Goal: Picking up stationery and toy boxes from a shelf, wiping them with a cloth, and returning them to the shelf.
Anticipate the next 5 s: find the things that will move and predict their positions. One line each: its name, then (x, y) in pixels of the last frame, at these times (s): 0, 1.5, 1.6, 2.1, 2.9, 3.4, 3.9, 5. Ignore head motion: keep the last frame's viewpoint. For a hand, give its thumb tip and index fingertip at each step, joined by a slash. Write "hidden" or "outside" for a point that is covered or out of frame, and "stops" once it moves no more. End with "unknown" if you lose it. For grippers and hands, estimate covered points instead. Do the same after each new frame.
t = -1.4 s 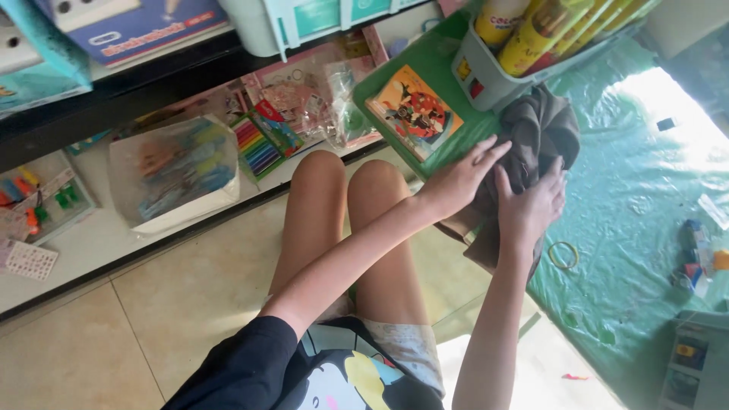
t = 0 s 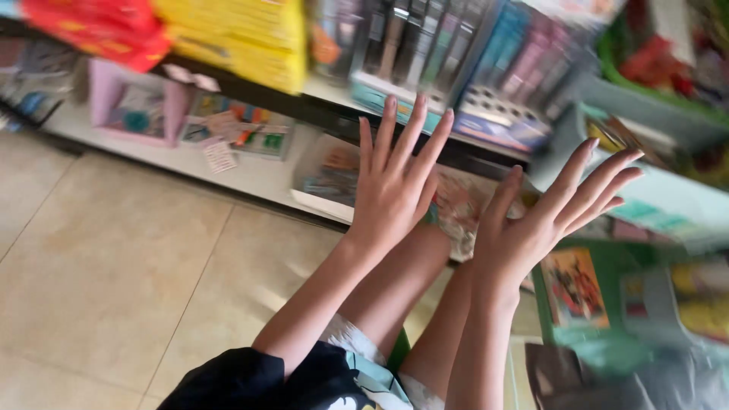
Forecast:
orange illustrated box: hidden outside outside (257, 36) (247, 39) (241, 31) (214, 31) (236, 47)
left hand: (428, 164)/(449, 117) outside outside (157, 25)/(192, 22) (133, 31)/(181, 37) (138, 33)/(187, 27) outside outside
right hand: (521, 171)/(591, 148) (282, 18)/outside (274, 19)/outside outside outside outside outside outside

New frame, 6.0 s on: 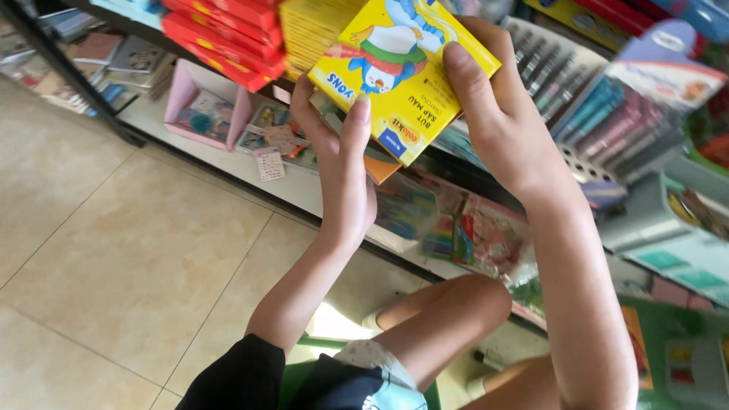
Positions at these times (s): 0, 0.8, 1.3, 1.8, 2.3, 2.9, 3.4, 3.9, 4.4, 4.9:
orange illustrated box: (378, 162) (645, 402) outside outside outside stops
yellow crayon box: (401, 66) (711, 370) outside outside outside outside outside outside outside outside
left hand: (360, 104)/(315, 71) (648, 364)/(620, 290) outside outside outside outside outside outside outside outside
right hand: (461, 57)/(452, 27) outside outside outside outside outside outside outside outside outside

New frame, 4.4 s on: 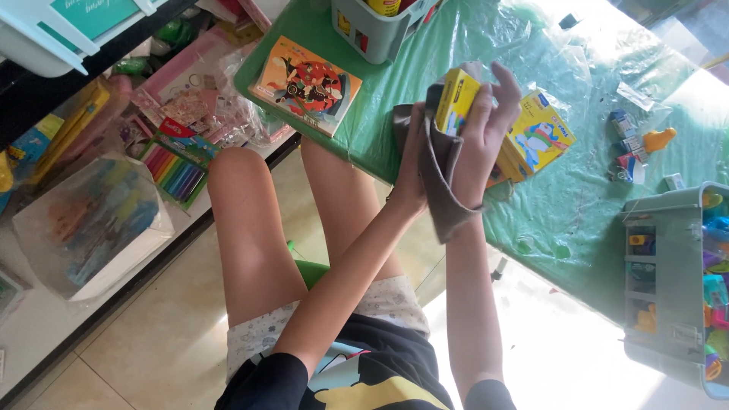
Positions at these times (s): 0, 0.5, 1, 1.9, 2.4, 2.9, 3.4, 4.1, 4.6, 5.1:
gray-brown cloth: (435, 171) (423, 169) (383, 158) (424, 157) (425, 209) (405, 109) (384, 115) (394, 152) (417, 183) (400, 177)
yellow crayon box: (458, 102) (438, 85) (438, 78) (432, 78) (432, 78) (432, 78) (432, 78) (432, 78) (432, 78) hidden
yellow crayon box: (536, 134) (536, 134) (536, 134) (546, 125) (450, 135) (412, 149) (395, 172) (419, 151) (448, 110) (433, 84)
left hand: (424, 117)/(444, 102) (376, 132)/(388, 129) (342, 140)/(343, 125) (389, 135)/(390, 123) (413, 137)/(433, 121) (384, 132)/(413, 126) (376, 140)/(402, 130) (373, 141)/(396, 124) (385, 146)/(401, 133) (365, 138)/(392, 137)
right hand: (491, 88)/(487, 68) (482, 70)/(477, 72) (446, 97)/(457, 76) (509, 148)/(557, 140) (430, 167)/(470, 128) (403, 178)/(429, 140) (389, 205)/(407, 167) (430, 156)/(436, 126) (443, 112)/(517, 68) (437, 109)/(428, 87)

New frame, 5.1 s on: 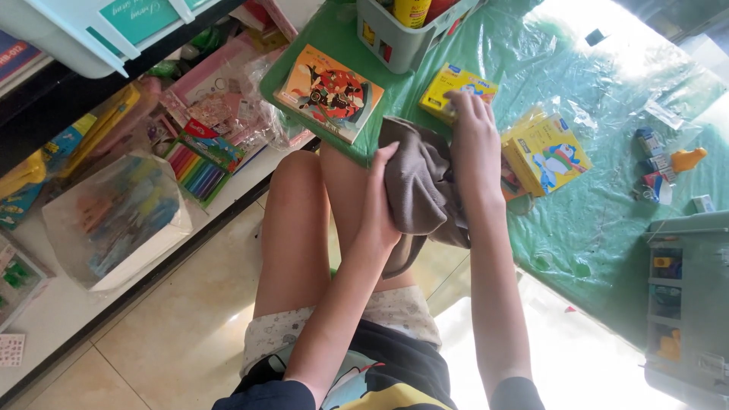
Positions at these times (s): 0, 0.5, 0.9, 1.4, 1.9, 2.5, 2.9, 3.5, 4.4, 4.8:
gray-brown cloth: (421, 184) (434, 182) (439, 179) (433, 216) (421, 206) (410, 201) (417, 201) (449, 151) (459, 149) (466, 158)
yellow crayon box: (550, 154) (550, 154) (544, 152) (470, 156) (462, 158) (455, 183) (460, 156) (488, 156) hidden hidden
left hand: (387, 144)/(414, 145) (401, 143)/(411, 134) (409, 149)/(430, 143) (413, 156)/(449, 156) (399, 147)/(431, 141) (418, 157)/(422, 123) (418, 157)/(407, 128) (458, 170)/(465, 142) (504, 175)/(518, 148) (497, 204)/(499, 175)
right hand: (461, 118)/(453, 95) (519, 161)/(559, 134) (494, 175)/(569, 142) (432, 199)/(499, 134) (433, 199)/(491, 138) (434, 222)/(476, 150) (436, 200)/(506, 145) (506, 177)/(499, 147) (527, 169)/(506, 143) (527, 170)/(512, 154)

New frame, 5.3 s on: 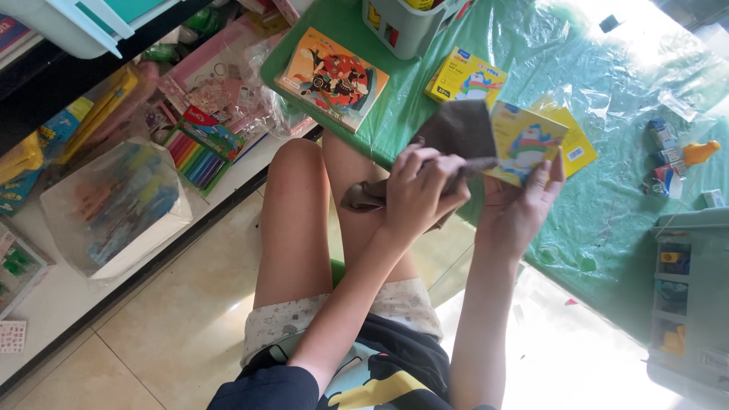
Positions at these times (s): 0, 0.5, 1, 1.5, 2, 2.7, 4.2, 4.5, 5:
gray-brown cloth: (453, 142) (453, 185) (447, 187) (445, 189) (447, 195) (448, 155) (452, 178) (460, 180) (451, 155)
yellow crayon box: (524, 145) (513, 140) (485, 140) (485, 146) (489, 149) (490, 122) (468, 77) stops
yellow crayon box: (569, 142) (569, 142) (569, 142) (569, 142) (569, 142) (569, 142) (584, 133) (521, 136) (481, 126)
left hand: (470, 180)/(463, 158) (448, 140)/(452, 116) (421, 133)/(426, 113) (412, 135)/(420, 114) (444, 147)/(443, 123) (457, 148)/(459, 124) (435, 138)/(423, 122) (441, 153)/(429, 130) (479, 186)/(485, 163)
right hand: (546, 167)/(554, 144) (541, 164)/(543, 149) (513, 161)/(517, 159) (513, 172)/(509, 170) (514, 170)/(519, 172) (507, 146)/(523, 121) (578, 171)/(598, 154) (549, 164)/(544, 145) (517, 168)/(492, 142)

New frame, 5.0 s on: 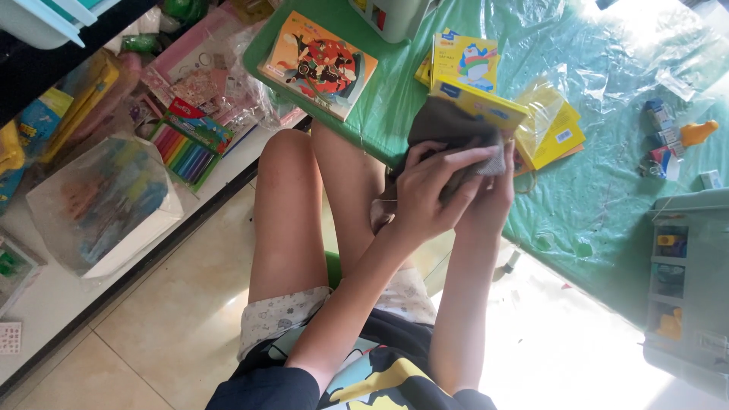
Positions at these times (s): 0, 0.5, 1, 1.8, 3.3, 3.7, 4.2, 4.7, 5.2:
gray-brown cloth: (450, 142) (445, 132) (442, 135) (430, 173) (450, 158) (453, 151) (483, 146) (449, 148) (439, 149)
yellow crayon box: (481, 110) (473, 91) (494, 122) (474, 113) (469, 57) stops
yellow crayon box: (542, 117) (542, 117) (542, 117) (542, 117) (540, 114) (570, 139) (528, 104) (475, 134) (471, 121)
left hand: (479, 173)/(485, 150) (491, 161)/(505, 121) (452, 118)/(449, 82) (440, 133)/(454, 108) (423, 122)/(419, 100) (422, 137)/(419, 96) (484, 162)/(455, 103) (455, 126)/(445, 82) (442, 123)/(435, 82)
right hand: (517, 154)/(492, 127) (498, 151)/(484, 122) (517, 149)/(509, 124) (456, 134)/(489, 98) (517, 142)/(567, 119) (529, 157)/(589, 152) (563, 144)/(503, 140) (500, 161)/(482, 136) (494, 141)/(476, 126)

